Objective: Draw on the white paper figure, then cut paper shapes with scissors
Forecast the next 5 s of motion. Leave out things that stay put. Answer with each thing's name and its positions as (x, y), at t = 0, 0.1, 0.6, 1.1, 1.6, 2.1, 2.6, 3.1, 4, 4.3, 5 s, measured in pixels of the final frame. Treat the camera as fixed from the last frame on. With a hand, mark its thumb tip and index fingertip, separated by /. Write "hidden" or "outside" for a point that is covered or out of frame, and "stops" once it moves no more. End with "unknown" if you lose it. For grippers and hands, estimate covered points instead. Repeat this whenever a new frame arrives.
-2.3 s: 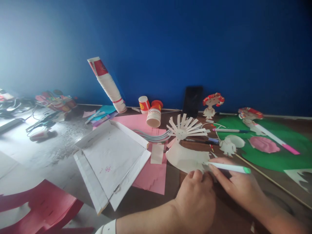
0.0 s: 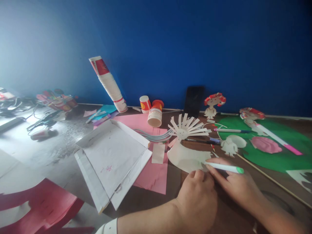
white marker with green end: (224, 167) (224, 167) (224, 167) (226, 167) (223, 166) (223, 166) (222, 166) (254, 174) (256, 174) (256, 175) (225, 165)
left hand: (213, 204)/(205, 195) (214, 204)/(205, 196) (213, 203)/(205, 195) (213, 203)/(206, 195) (213, 204)/(206, 196) (215, 204)/(206, 196) (214, 204)/(206, 196) (212, 204)/(203, 199) (213, 204)/(204, 195) (213, 204)/(205, 193) (214, 201)/(210, 185)
right hand: (209, 165)/(206, 163) (209, 165)/(206, 163) (208, 164)/(206, 163) (210, 164)/(207, 161) (209, 164)/(205, 161) (208, 164)/(206, 161) (208, 163)/(205, 160) (226, 164)/(222, 157) (228, 165)/(223, 157) (228, 165)/(223, 158) (212, 158)/(211, 154)

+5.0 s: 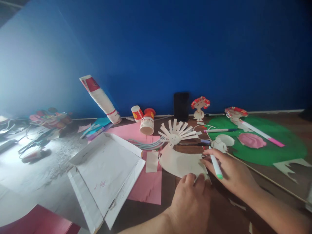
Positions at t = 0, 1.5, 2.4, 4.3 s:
white marker with green end: (215, 165) (244, 130) (227, 133) (214, 141)
curved white paper cup piece: (183, 163) (198, 133) (191, 135) hidden
left hand: (210, 205)/(205, 188) (193, 149)/(189, 157) (179, 136)/(180, 142) unknown
right hand: (203, 160)/(203, 155) (221, 124)/(225, 123) (209, 126)/(210, 126) (216, 142)/(203, 136)

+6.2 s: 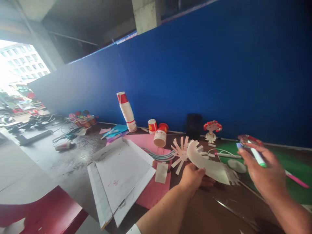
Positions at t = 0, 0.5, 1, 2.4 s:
white marker with green end: (256, 155) (232, 164) (230, 166) (236, 159)
curved white paper cup piece: (207, 166) (220, 171) stops
translucent purple pen cap: (240, 146) (213, 155) (189, 156) (211, 154)
left hand: (205, 170)/(208, 167) (210, 162)/(209, 173) (203, 156)/(200, 161) (211, 159)/(210, 162)
right hand: (241, 147)/(245, 145) (217, 161)/(217, 154) (222, 158)/(212, 161) (233, 150)/(218, 150)

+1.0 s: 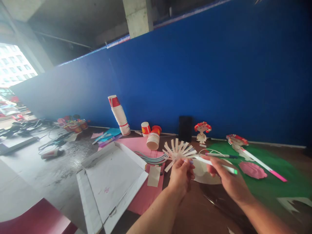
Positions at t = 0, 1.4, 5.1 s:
white marker with green end: (217, 165) (222, 158) hidden
curved white paper cup piece: (204, 173) (204, 173) (177, 140)
black-handled scissors: (222, 209) (222, 209) (206, 157)
translucent purple pen cap: (179, 158) (200, 154) hidden
left hand: (192, 157)/(190, 162) (199, 160)/(200, 163) (186, 141)/(181, 147)
right hand: (209, 158)/(201, 161) (219, 150)/(206, 151) (203, 157)/(200, 153)

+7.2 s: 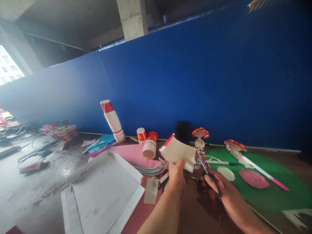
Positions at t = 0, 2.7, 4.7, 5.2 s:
curved white paper cup piece: (178, 152) (182, 145) (183, 152) (185, 152)
left hand: (187, 157)/(182, 153) (189, 157)/(185, 152) (194, 161)/(190, 154) (193, 161)/(189, 155)

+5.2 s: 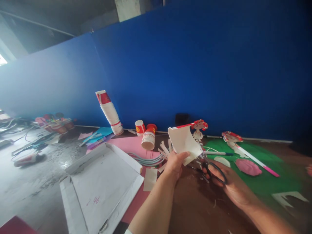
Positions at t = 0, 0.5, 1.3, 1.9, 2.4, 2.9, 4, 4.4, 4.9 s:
right hand: (207, 163)/(199, 162) (204, 165)/(199, 165) (203, 165)/(198, 165) (203, 164)/(198, 164) (205, 164)/(200, 164) (204, 163)/(204, 169) (207, 163)/(201, 162) (205, 165)/(199, 163) (204, 165)/(198, 162)

